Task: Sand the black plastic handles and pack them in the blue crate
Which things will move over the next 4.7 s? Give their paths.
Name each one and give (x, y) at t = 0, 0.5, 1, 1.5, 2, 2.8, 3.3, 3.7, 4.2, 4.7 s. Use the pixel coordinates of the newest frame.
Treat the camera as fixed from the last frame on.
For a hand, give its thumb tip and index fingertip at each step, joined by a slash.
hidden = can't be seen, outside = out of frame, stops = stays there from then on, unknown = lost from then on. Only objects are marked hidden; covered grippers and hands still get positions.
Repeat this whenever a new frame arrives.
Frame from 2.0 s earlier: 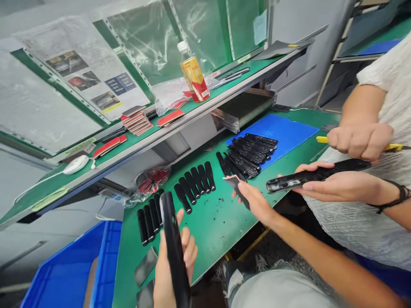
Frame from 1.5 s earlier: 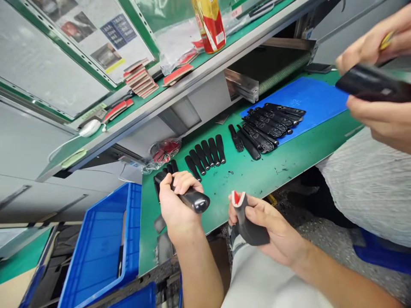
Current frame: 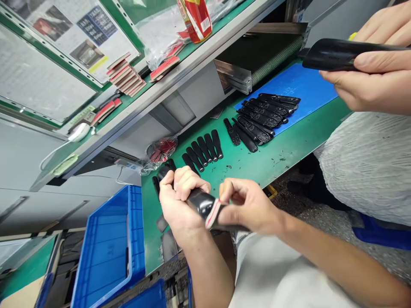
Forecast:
red and grey sanding pad: (222, 217) (235, 208) (244, 185) (216, 226) (207, 239) (210, 201) (211, 191) (250, 182) (280, 175) (224, 223)
black plastic handle: (191, 193) (180, 187) (167, 194) (181, 192) (156, 199) (153, 197) (165, 176) (169, 177) stops
black plastic handle: (231, 132) (231, 132) (231, 132) (231, 132) (231, 132) (231, 132) (231, 132) (232, 134) (212, 179) (225, 207)
left hand: (173, 171)/(170, 188) (161, 167)/(168, 181) (153, 171)/(160, 158) (171, 170)/(179, 157) (144, 182)/(155, 169) (144, 186)/(150, 178) (173, 169)/(168, 167) (227, 136)/(228, 132) (203, 164)/(207, 163) (215, 184)/(224, 182)
right hand: (223, 204)/(232, 197) (227, 206)/(235, 199) (240, 177)/(235, 168) (219, 258)/(191, 241) (210, 267)/(183, 253) unknown

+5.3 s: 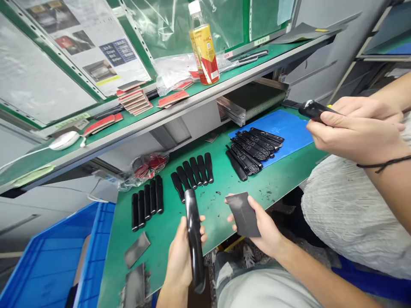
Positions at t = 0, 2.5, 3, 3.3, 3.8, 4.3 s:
red and grey sanding pad: (244, 215) hidden (203, 284) (218, 270) (242, 248) (244, 264)
black plastic handle: (195, 241) (182, 225) (187, 217) (186, 214) (182, 221) (182, 230)
left hand: (186, 216)/(196, 214) (170, 208)/(166, 220) (176, 195)/(171, 205) (171, 188)/(170, 191) (167, 189)/(178, 185) (166, 196)/(178, 188)

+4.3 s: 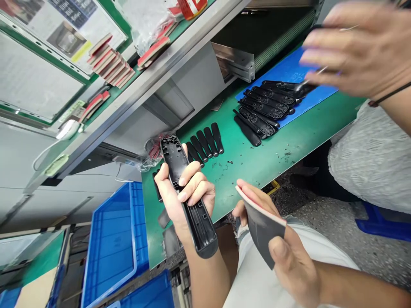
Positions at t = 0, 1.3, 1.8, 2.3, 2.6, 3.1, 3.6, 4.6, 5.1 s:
red and grey sanding pad: (262, 227) hidden (318, 183) (255, 134) (259, 167) (231, 216) (215, 230) (265, 200) (262, 210)
black plastic handle: (189, 197) (195, 150) hidden hidden hidden hidden hidden hidden hidden
black plastic handle: (247, 130) (248, 130) (229, 167) (238, 223) (211, 211) (229, 231) (217, 228) (184, 184) (198, 174)
left hand: (166, 166)/(177, 156) (253, 133)/(252, 129) (218, 147)/(221, 140) (227, 197)/(236, 189) (193, 184)/(197, 175) (236, 205)/(232, 202) (215, 192)/(218, 190) (175, 168)/(189, 160) (193, 161)/(194, 151)

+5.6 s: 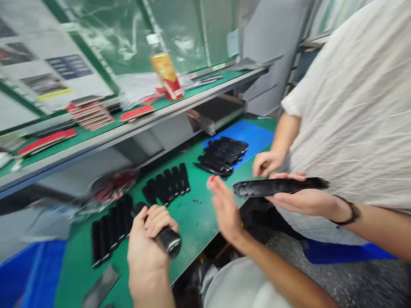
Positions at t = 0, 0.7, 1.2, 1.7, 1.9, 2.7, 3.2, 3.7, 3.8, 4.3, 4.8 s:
red and grey sanding pad: (203, 250) (193, 265) (206, 218) (197, 248) outside (196, 239) outside (186, 207) (187, 197) (207, 206) (216, 202)
black plastic handle: (159, 229) (160, 233) (146, 227) (165, 219) (163, 219) (149, 226) (136, 229) (136, 227) (138, 216) (150, 185) (161, 185)
left hand: (154, 210)/(145, 224) (148, 212)/(143, 228) (125, 208)/(136, 210) (148, 199)/(163, 189) (147, 200)/(161, 190) (136, 209)/(143, 194) (121, 215)/(128, 203) (128, 213)/(138, 199) (133, 203)/(145, 195) (161, 179)/(155, 179) (185, 173)/(185, 168)

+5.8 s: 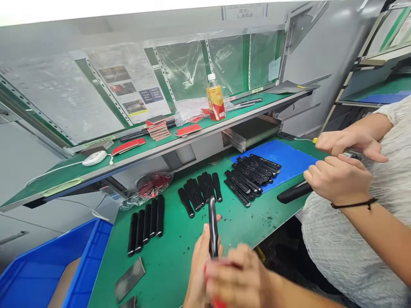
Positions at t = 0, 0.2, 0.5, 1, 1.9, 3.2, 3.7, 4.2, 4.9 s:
red and grey sanding pad: (220, 282) (234, 217) (247, 247) (237, 292) outside (244, 196) (241, 248) (237, 240) (246, 248)
black plastic handle: (213, 240) (215, 250) (217, 266) (211, 251) (194, 225) (192, 229) (191, 232) (192, 238) (170, 237)
right hand: (224, 296)/(209, 289) (236, 236)/(224, 223) (252, 248)/(232, 225) outside/(221, 276) outside (235, 228)/(231, 205) (248, 228)/(226, 229) (228, 237)/(233, 236) (244, 266)/(243, 232)

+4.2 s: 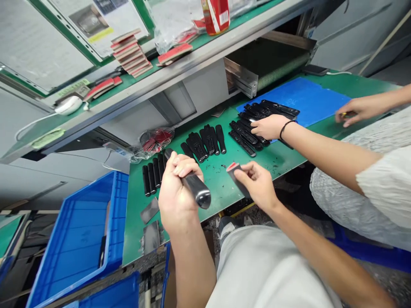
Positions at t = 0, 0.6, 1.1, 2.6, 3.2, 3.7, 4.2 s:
red and grey sanding pad: (239, 179) (250, 185) (209, 219) (231, 176) (218, 177) (213, 177) (265, 173)
black plastic handle: (190, 180) (164, 177) (171, 182) (177, 171) (170, 169) (173, 161) hidden
left hand: (180, 151)/(176, 160) (158, 162)/(151, 165) (144, 165)/(142, 172) (162, 149)/(163, 133) (160, 150)/(158, 137) (175, 160)/(173, 160) (222, 137)/(227, 130)
right hand: (229, 177)/(235, 176) (246, 201)/(247, 169) (222, 181)/(215, 161) (242, 190)/(224, 169) (194, 226)/(193, 225) (216, 185)/(210, 173) (309, 156)/(296, 139)

